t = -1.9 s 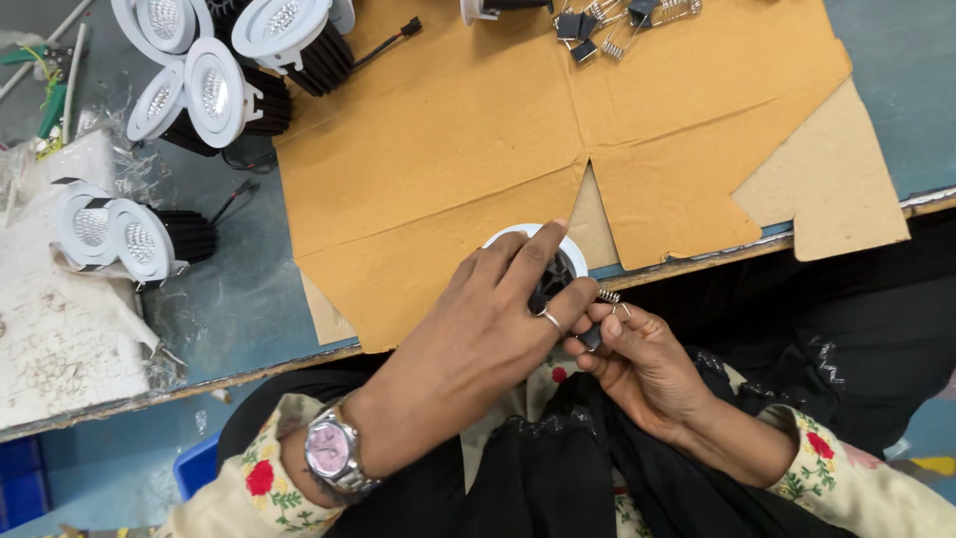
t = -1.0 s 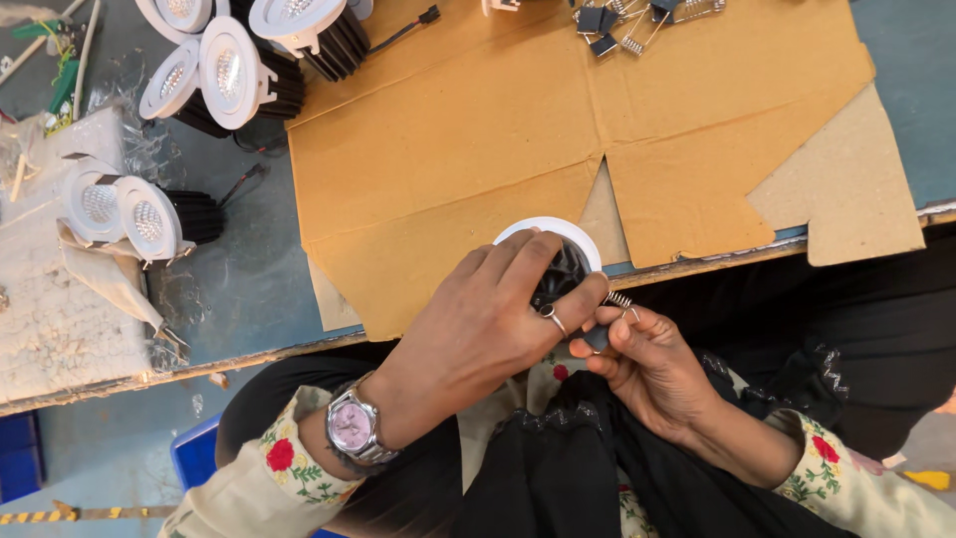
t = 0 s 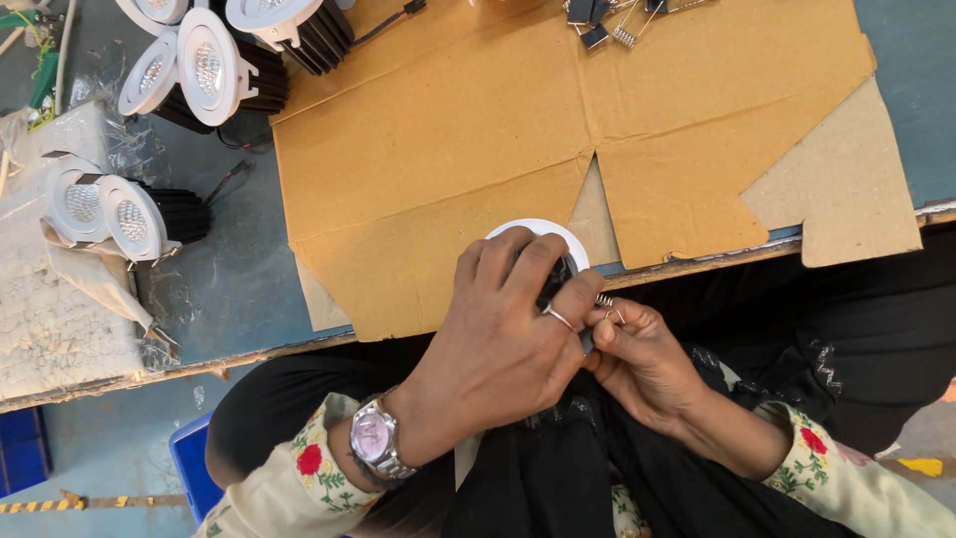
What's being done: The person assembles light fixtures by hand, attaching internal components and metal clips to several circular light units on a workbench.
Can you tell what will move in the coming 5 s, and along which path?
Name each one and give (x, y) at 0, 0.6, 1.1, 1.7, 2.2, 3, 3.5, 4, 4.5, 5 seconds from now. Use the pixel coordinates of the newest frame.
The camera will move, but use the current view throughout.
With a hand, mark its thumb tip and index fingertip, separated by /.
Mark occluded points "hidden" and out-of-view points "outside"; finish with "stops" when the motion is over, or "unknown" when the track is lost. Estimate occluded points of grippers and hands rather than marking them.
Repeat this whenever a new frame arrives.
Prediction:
round white downlight with black finned heat sink: (539, 265) (541, 272) (545, 272) (543, 266) (544, 265) (535, 247) (480, 246) (508, 237) hidden hidden
yellow-handled screwdriver: hidden hidden hidden hidden hidden hidden outside outside (332, 376) (305, 356)
left hand: (575, 335)/(590, 279) (608, 338)/(587, 292) (607, 318)/(593, 286) (596, 324)/(597, 285) (586, 315)/(596, 279) (548, 288)/(587, 210) outside unknown
right hand: (600, 324)/(593, 326) (595, 333)/(586, 332) (591, 333)/(587, 338) (591, 327)/(595, 320) (594, 311)/(605, 302) (581, 270)/(590, 260) (577, 304)/(603, 213) (560, 285)/(573, 274) (557, 293)/(560, 276) (555, 304)/(564, 285)

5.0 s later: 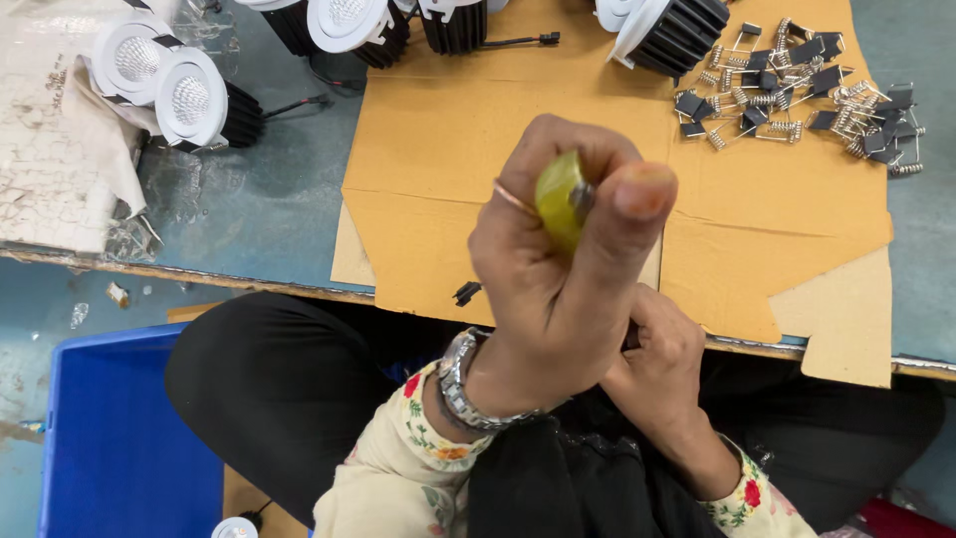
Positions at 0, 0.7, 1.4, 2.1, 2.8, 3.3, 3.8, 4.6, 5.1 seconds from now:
round white downlight with black finned heat sink: hidden (582, 244) (621, 226) (624, 212) (616, 223) (616, 222) (607, 236) (602, 233) (600, 234)
yellow-handled screwdriver: (565, 203) (260, 460) (443, 119) stops
left hand: (651, 197)/(631, 214) (434, 309)/(421, 189) (493, 135)/(555, 116) (559, 257)/(616, 125) (598, 238)/(611, 162) (598, 239)/(623, 163) (534, 238)/(619, 210) (577, 325)/(608, 211) (585, 285)/(611, 284)
right hand: (592, 320)/(608, 305) (589, 306)/(607, 308) (672, 253)/(683, 247) (683, 240)/(696, 237) (679, 241)/(693, 240) (678, 247)/(689, 239) (677, 254)/(691, 249) (663, 251)/(670, 245) (674, 241)/(676, 239)

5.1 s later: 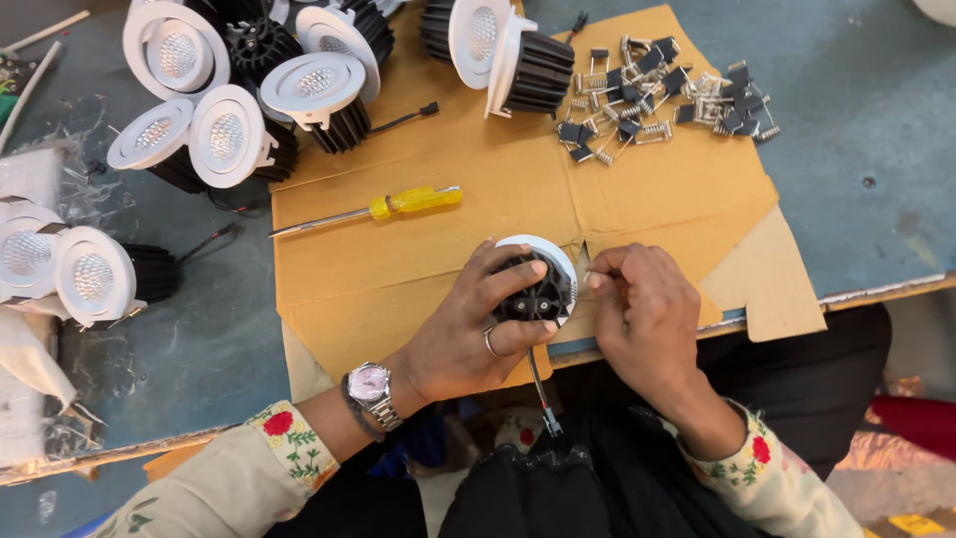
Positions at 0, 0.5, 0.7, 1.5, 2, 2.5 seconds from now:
round white downlight with black finned heat sink: (533, 285) (535, 290) (538, 290) (565, 269) (501, 246) (489, 244)
metal spring clip with black tab: (577, 282) (575, 285) (578, 289) (530, 210) (499, 160) (499, 160)
left hand: (536, 333)/(556, 331) (538, 333)/(558, 331) (544, 327)/(559, 320) (592, 309)/(587, 250) (538, 260)/(508, 208) (528, 264)/(473, 179)
right hand: (599, 272)/(600, 271) (593, 279)/(588, 269) (594, 284)/(596, 277) (645, 268)/(645, 271) (582, 360)/(587, 360) (608, 325)/(609, 324)

